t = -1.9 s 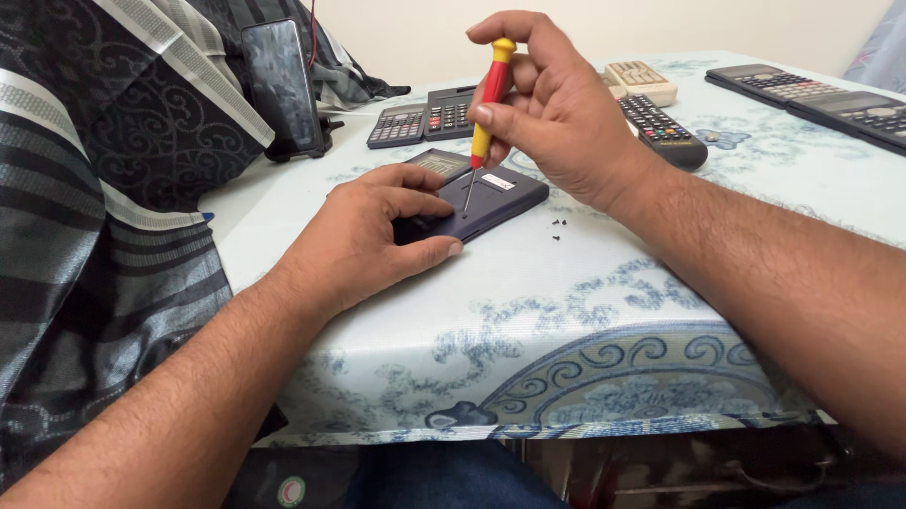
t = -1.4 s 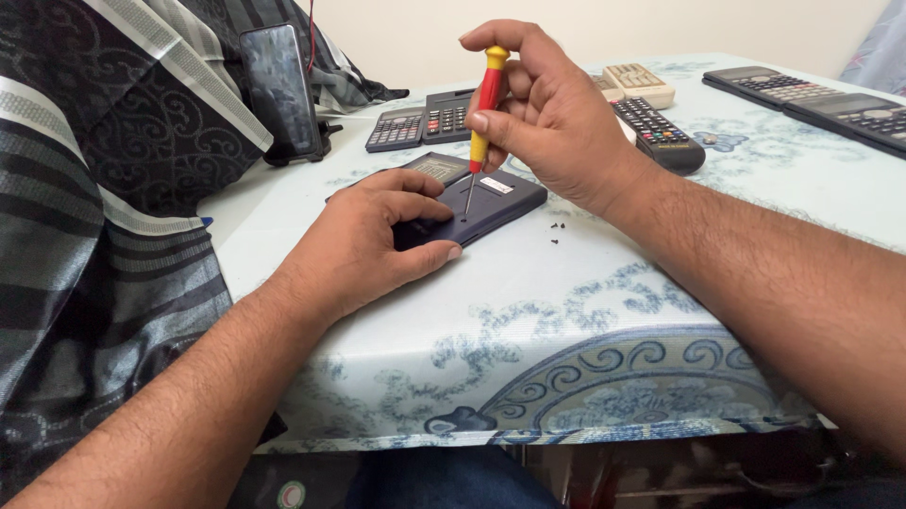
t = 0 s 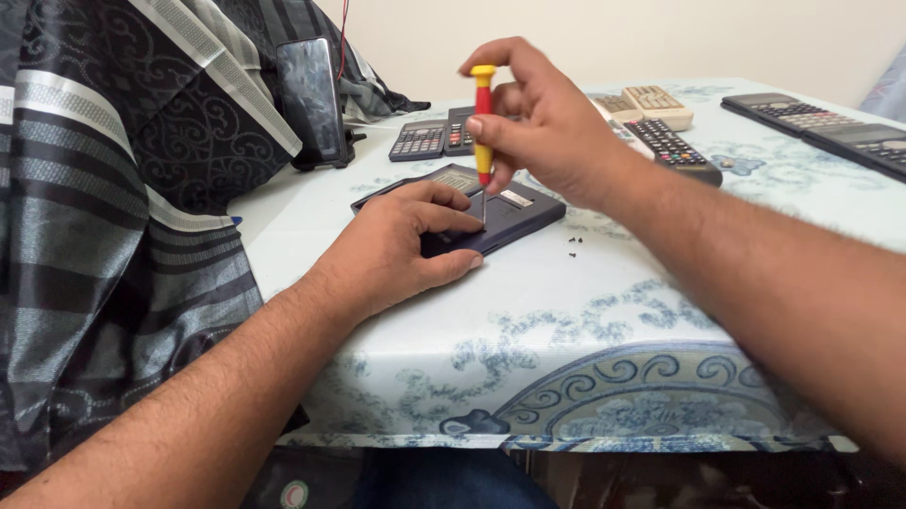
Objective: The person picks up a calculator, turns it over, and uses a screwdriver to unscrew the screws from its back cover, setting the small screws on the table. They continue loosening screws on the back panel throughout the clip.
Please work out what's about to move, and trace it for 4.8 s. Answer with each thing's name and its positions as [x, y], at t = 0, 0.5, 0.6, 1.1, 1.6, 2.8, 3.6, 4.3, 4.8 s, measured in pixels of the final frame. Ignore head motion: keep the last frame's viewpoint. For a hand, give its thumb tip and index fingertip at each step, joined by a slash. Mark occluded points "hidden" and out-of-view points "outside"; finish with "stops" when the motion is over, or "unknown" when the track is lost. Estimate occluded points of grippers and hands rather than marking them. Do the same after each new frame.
red and yellow screwdriver: [483, 136] [511, 114] [504, 124] [497, 134] [503, 135] [491, 134] [488, 143] [488, 135] [479, 139]
left hand: [476, 266]/[477, 232] [474, 264]/[474, 230] [476, 265]/[476, 230] [478, 266]/[476, 231] [477, 263]/[481, 234] [477, 262]/[478, 234] [478, 251]/[459, 215] [481, 254]/[462, 220] [477, 254]/[466, 219]
right hand: [469, 122]/[457, 69] [502, 106]/[491, 43] [499, 112]/[486, 50] [491, 122]/[477, 64] [495, 117]/[484, 63] [488, 131]/[469, 64] [464, 132]/[459, 71] [471, 132]/[477, 51] [461, 139]/[459, 69]

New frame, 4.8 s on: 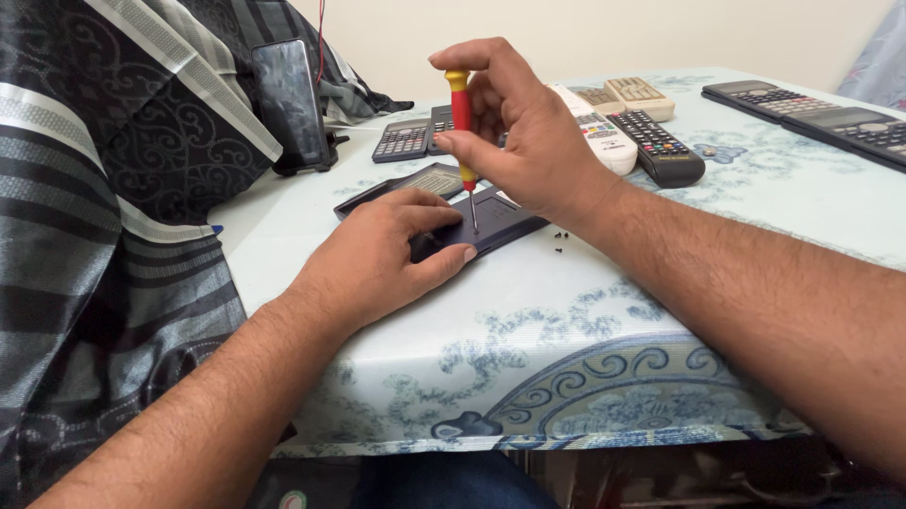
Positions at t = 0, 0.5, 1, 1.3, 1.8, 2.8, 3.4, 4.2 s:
dark blue calculator with white sticker: [476, 223] [476, 225] [475, 224] [474, 224] [473, 226] [470, 226] [449, 236] [439, 240]
left hand: [465, 254]/[454, 218] [468, 255]/[455, 219] [466, 254]/[453, 218] [464, 254]/[452, 219] [466, 253]/[452, 217] [462, 256]/[450, 219] [456, 263]/[443, 217] [441, 266]/[429, 229]
right hand: [444, 138]/[440, 67] [445, 136]/[446, 69] [446, 132]/[436, 59] [461, 133]/[437, 46] [456, 136]/[438, 67] [444, 150]/[438, 63] [432, 145]/[423, 62] [451, 137]/[443, 56]

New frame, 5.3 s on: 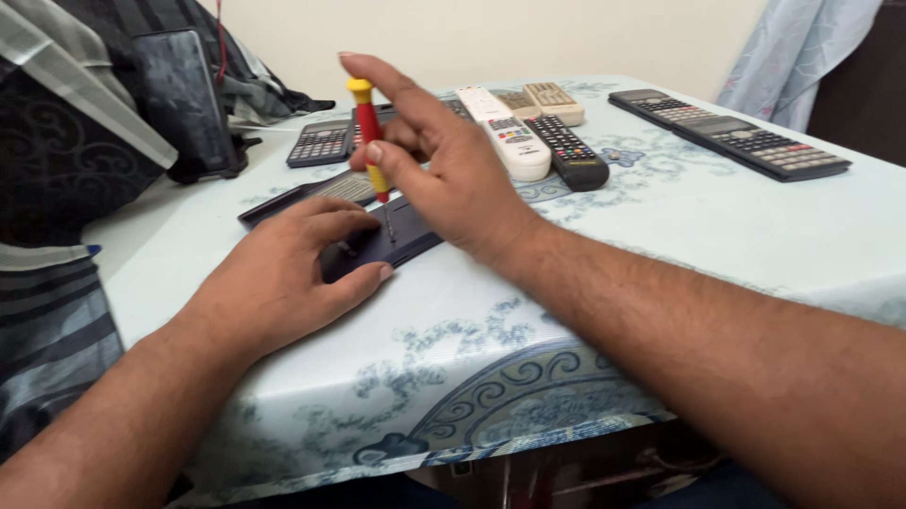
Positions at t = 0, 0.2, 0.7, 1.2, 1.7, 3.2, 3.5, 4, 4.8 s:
red and yellow screwdriver: [372, 148] [371, 152] [397, 142] [498, 77] [498, 200] [470, 200] [455, 203] [457, 159] [409, 165]
dark blue calculator with white sticker: [384, 242] [383, 242] [392, 239] [400, 251] [391, 244] [391, 244] [392, 237] [405, 221] [405, 221]
left hand: [390, 274]/[375, 223] [383, 278]/[373, 227] [388, 269]/[373, 236] [368, 243]/[375, 232] [335, 244]/[356, 199] [363, 209]/[361, 184] [417, 268]/[380, 208] [389, 184]/[387, 173] [338, 159]/[356, 162]
right hand: [374, 151]/[358, 57] [371, 153]/[353, 57] [397, 132]/[397, 46] [484, 112]/[466, 104] [479, 243]/[486, 237] [464, 231]/[452, 231] [442, 235]/[444, 224] [434, 176]/[435, 161] [373, 183]/[349, 161]

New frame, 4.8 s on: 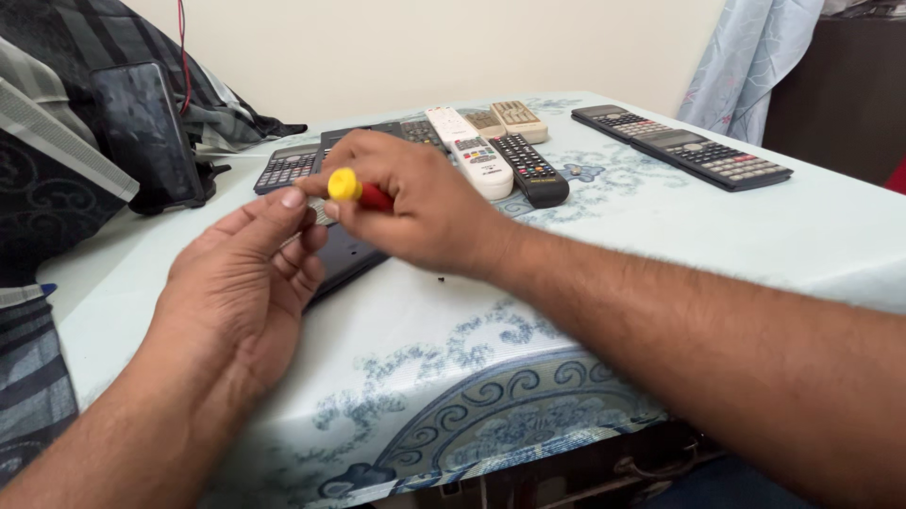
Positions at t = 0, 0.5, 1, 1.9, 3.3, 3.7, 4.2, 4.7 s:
red and yellow screwdriver: [365, 194] [412, 200] [408, 198] [457, 149] [459, 147] [460, 144] [387, 131] [408, 135]
dark blue calculator with white sticker: [337, 260] [349, 252] [354, 264] [377, 284] [382, 285] [384, 282] stops
left hand: [294, 190]/[313, 192] [298, 237]/[291, 242] [294, 241]/[286, 236] [318, 245]/[319, 243] [344, 265]/[350, 258] [349, 283]/[360, 266] stops
right hand: [329, 213]/[305, 192] [388, 217]/[396, 210] [377, 214]/[413, 210] [417, 112]/[424, 135] [432, 103]/[432, 123] [427, 109]/[432, 120] [381, 132]/[376, 86] [402, 128]/[400, 109]

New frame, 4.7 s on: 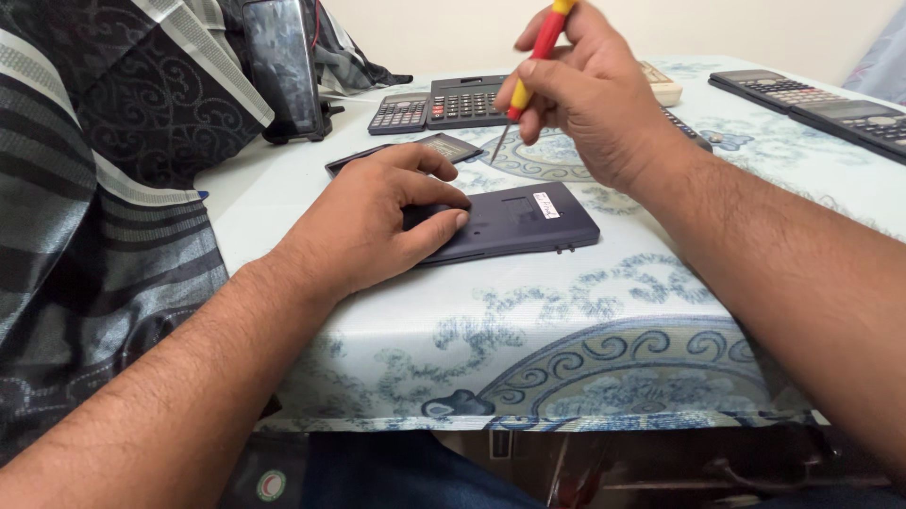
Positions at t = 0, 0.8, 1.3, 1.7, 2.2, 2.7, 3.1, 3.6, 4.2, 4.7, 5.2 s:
red and yellow screwdriver: [531, 71] [500, 105] [501, 102] [499, 103] [484, 101] [475, 100] [478, 98] [487, 103] [474, 98] stops
left hand: [460, 221]/[465, 208] [452, 217]/[465, 203] [450, 216]/[464, 203] [447, 214]/[462, 203] [447, 213]/[453, 202] [450, 211]/[456, 202] [445, 206]/[452, 196] stops
right hand: [527, 61]/[526, 42] [494, 86]/[491, 88] [494, 86]/[493, 88] [481, 102]/[490, 49] [461, 103]/[460, 22] [441, 89]/[441, 44] [453, 84]/[460, 28] [451, 86]/[452, 32] [474, 87]/[443, 5] [481, 84]/[447, 2] [465, 93]/[439, 6]

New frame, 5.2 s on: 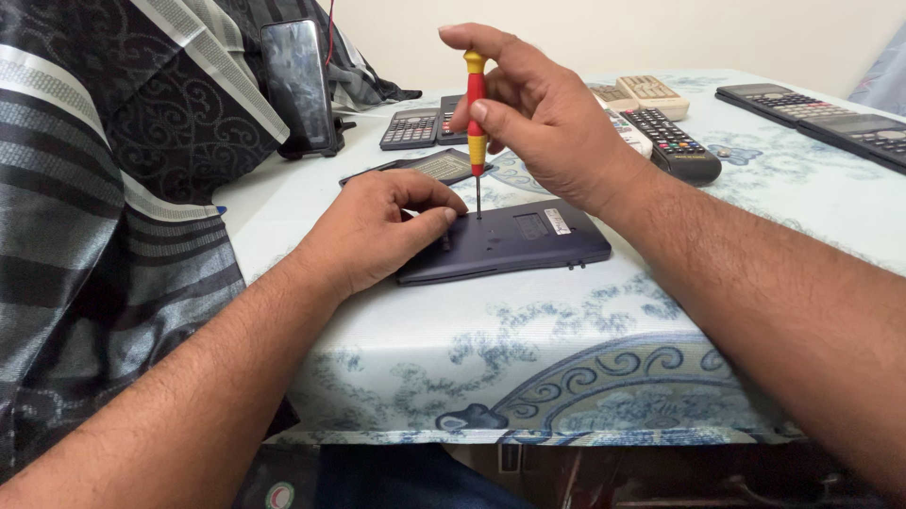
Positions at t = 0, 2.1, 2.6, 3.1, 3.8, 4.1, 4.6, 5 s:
red and yellow screwdriver: [476, 120] hidden hidden [592, 40] [584, 243] [559, 128] [493, 162] [485, 161]
dark blue calculator with white sticker: [503, 240] [492, 233] [489, 235] [486, 236] [479, 233] [479, 228] stops
tiny black screw: [571, 266] [571, 266] [571, 266] [571, 266] [546, 285] [525, 168] [460, 183] [453, 176]
left hand: [450, 216]/[460, 213] [445, 218]/[451, 205] [440, 219]/[449, 207] [430, 223]/[452, 212] [435, 211]/[447, 207] [483, 256]/[453, 174] [452, 219]/[437, 191] [446, 190]/[446, 185]

